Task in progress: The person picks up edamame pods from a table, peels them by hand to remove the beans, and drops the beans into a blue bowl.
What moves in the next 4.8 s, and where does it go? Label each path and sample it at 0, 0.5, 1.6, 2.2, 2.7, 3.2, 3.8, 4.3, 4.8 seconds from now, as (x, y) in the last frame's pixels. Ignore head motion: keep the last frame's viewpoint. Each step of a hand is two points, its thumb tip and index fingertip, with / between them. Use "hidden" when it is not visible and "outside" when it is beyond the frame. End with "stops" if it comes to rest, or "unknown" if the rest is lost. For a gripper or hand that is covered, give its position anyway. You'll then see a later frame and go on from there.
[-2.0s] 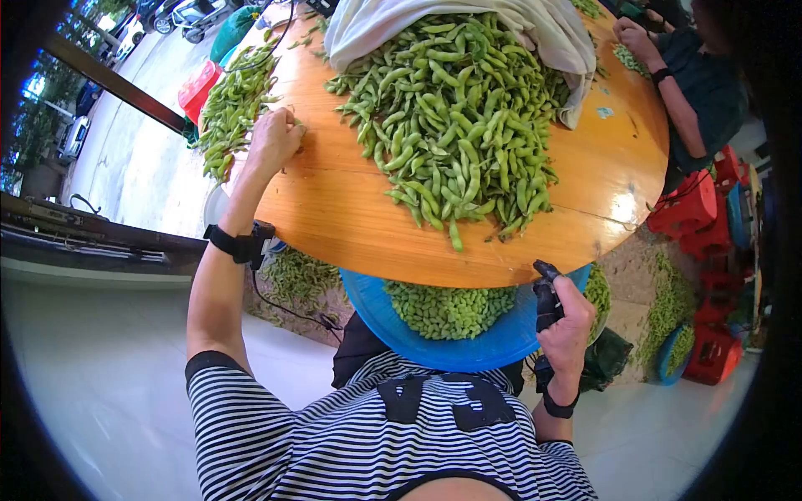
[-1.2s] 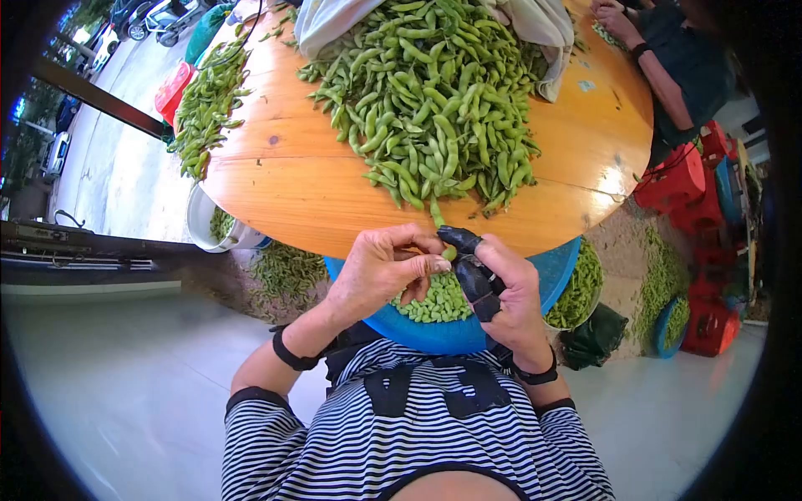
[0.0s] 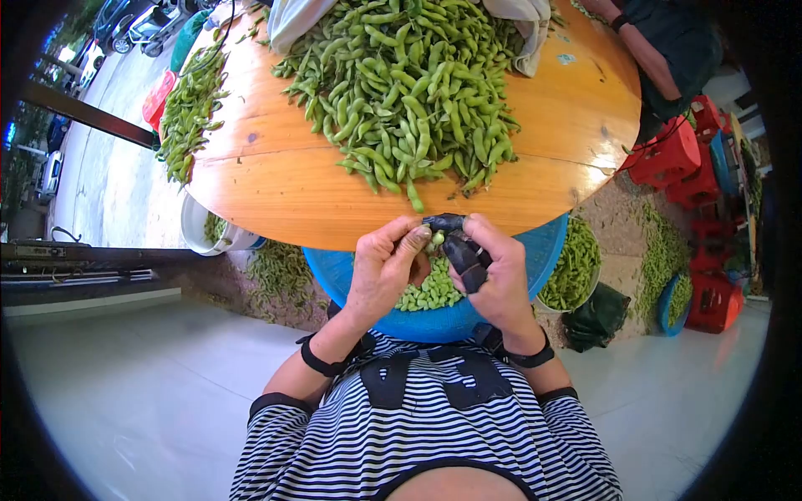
green edamame pod: hidden hidden (303, 90) (392, 169) (436, 217) (446, 234) (430, 224) (431, 211) (443, 218)
left hand: (426, 230)/(427, 246) (430, 251)/(436, 241) (286, 117)/(303, 100) (380, 175)/(390, 164) (423, 228)/(421, 228) (437, 240)/(431, 221) (428, 227)/(442, 200) (429, 220)/(447, 198) (432, 224)/(450, 222)
right hand: (452, 261)/(449, 237) (442, 273)/(449, 238) (610, 261)/(613, 226) (490, 253)/(480, 215) (449, 246)/(440, 228) (455, 257)/(455, 234) (447, 259)/(446, 224) (438, 252)/(452, 221) (464, 241)/(455, 226)

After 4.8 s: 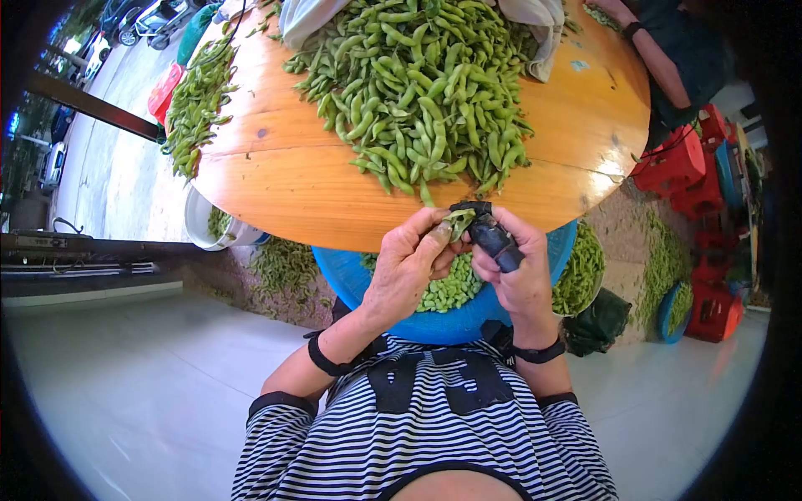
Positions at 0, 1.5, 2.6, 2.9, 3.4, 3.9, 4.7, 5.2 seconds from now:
green edamame pod: hidden (339, 60) (468, 230) (477, 248) (462, 255) (446, 244) (454, 240) (441, 254)
left hand: (446, 227)/(463, 226) (339, 66)/(334, 54) (456, 246)/(454, 239) (460, 261)/(464, 257) (469, 263)/(464, 243) (442, 247)/(463, 230) (448, 240)/(460, 237) (452, 254)/(453, 246)
right hand: (477, 246)/(469, 231) (535, 262)/(528, 224) (486, 264)/(478, 247) (493, 269)/(486, 253) (480, 282)/(479, 256) (462, 278)/(467, 246) (477, 261)/(490, 220) (464, 286)/(465, 257)

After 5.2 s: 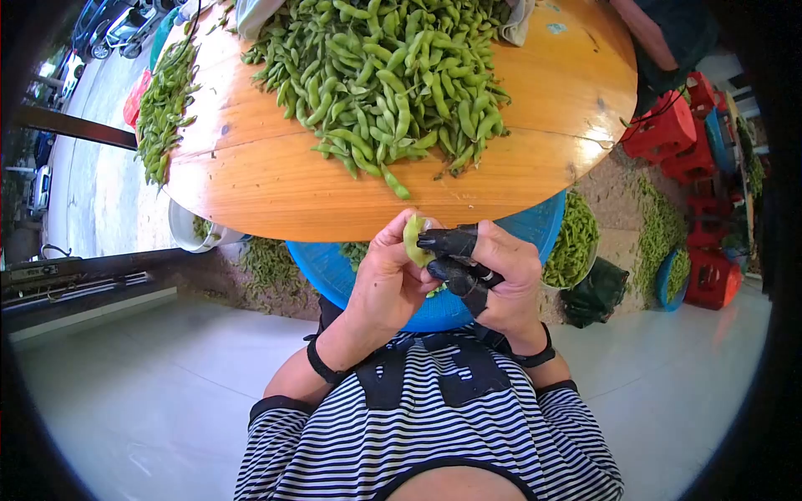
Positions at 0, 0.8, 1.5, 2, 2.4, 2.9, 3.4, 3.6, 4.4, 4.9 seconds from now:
green edamame pod: (414, 239) (412, 241) (602, 208) hidden hidden hidden hidden hidden hidden hidden
green edamame pod: hidden hidden hidden hidden hidden (461, 255) (460, 266) (461, 248) (449, 256) (446, 246)
left hand: (426, 238)/(426, 229) (421, 227)/(422, 229) (435, 272)/(444, 255) (443, 274)/(457, 271) (451, 279)/(460, 275) (454, 267)/(451, 268) (445, 257)/(443, 264) (441, 247)/(444, 255) (448, 258)/(444, 243) (438, 244)/(455, 234)
right hand: (442, 272)/(438, 240) (444, 264)/(438, 226) (599, 240)/(613, 218) (615, 261)/(621, 234) (566, 249)/(568, 223) (477, 284)/(470, 257) (484, 278)/(466, 264) (475, 268)/(465, 248) (471, 276)/(468, 256) (451, 281)/(457, 243)

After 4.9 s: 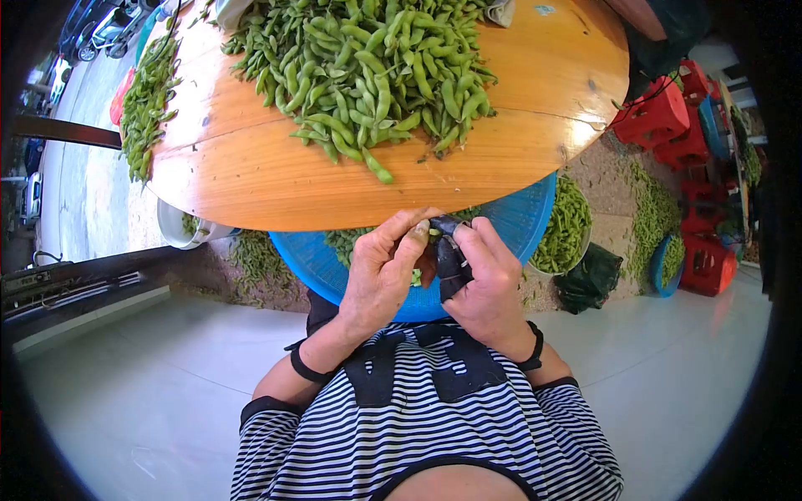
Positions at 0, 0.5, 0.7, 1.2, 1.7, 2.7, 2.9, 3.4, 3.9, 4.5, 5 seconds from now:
green edamame pod: (432, 232) (427, 234) (427, 233) (430, 227) (444, 226) (435, 236) (437, 234) (419, 236) (528, 244) hidden hidden
green edamame pod: (377, 167) (377, 167) (377, 167) (377, 167) (377, 167) (377, 167) (377, 167) (377, 167) (377, 167) (426, 197) (439, 235)
left hand: (423, 229)/(442, 219) (413, 234)/(442, 216) (413, 240)/(441, 216) (422, 228)/(431, 210) (428, 235)/(437, 223) (441, 255)/(442, 244) (437, 252)/(440, 244) (425, 261)/(434, 252) (417, 271)/(439, 263) (399, 203)/(416, 176) (436, 250)/(429, 238)
right hand: (439, 268)/(444, 228) (437, 257)/(441, 225) (438, 253)/(442, 225) (449, 247)/(453, 219) (469, 241)/(456, 219) (461, 259)/(460, 223) (467, 262)/(468, 232) (454, 279)/(450, 249) (542, 256)/(545, 227) (521, 225)/(511, 205) (467, 246)/(463, 230)

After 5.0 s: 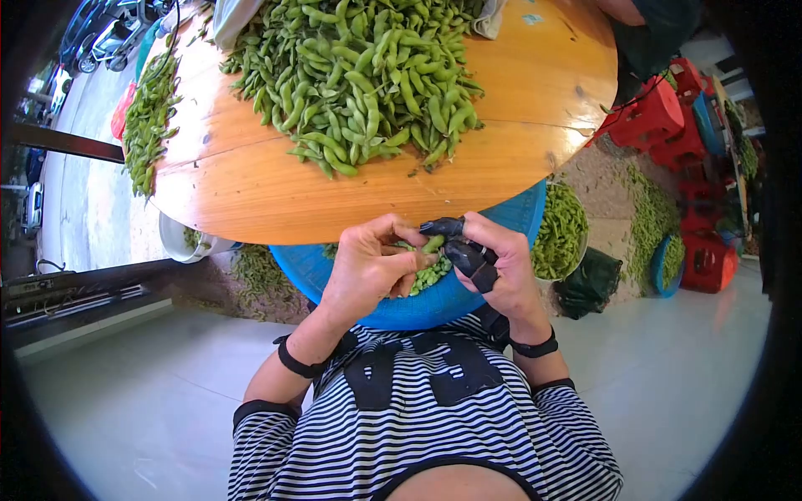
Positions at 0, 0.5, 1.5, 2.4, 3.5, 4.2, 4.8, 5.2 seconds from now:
green edamame pod: (430, 245) (429, 249) (414, 243) hidden hidden hidden hidden hidden
green edamame pod: hidden hidden hidden (360, 137) (444, 252) (433, 231) (419, 229) (431, 226)
left hand: (426, 260)/(420, 249) (440, 256)/(425, 257) (411, 249)/(428, 231) (372, 135)/(362, 126) (430, 254)/(428, 225) (427, 237)/(439, 221) (415, 238)/(431, 203) (419, 232)/(425, 196)
right hand: (457, 255)/(452, 239) (450, 260)/(445, 237) (437, 267)/(442, 239) (547, 227)/(550, 196) (467, 272)/(454, 255) (448, 267)/(449, 236) (430, 262)/(439, 228) (434, 251)/(446, 219)

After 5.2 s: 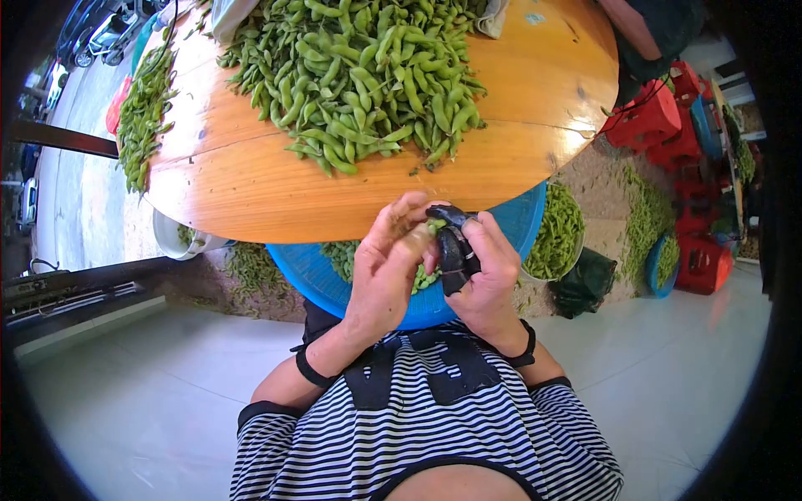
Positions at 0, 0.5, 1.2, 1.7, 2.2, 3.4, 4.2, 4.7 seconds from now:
green edamame pod: (434, 227) (432, 237) (447, 236) (449, 231) (451, 235) (476, 230) (472, 232) (540, 227)
left hand: (421, 233)/(428, 196) (419, 232)/(428, 233) (438, 245)/(431, 246) (435, 239)/(425, 239) (437, 244)/(438, 237) (448, 240)/(460, 231) (459, 256)/(450, 257) (453, 257)/(445, 268)
right hand: (436, 251)/(449, 220) (455, 242)/(443, 238) (447, 254)/(449, 226) (449, 242)/(448, 222) (460, 240)/(453, 216) (484, 236)/(493, 208) (478, 236)/(487, 211) (552, 233)/(563, 210)

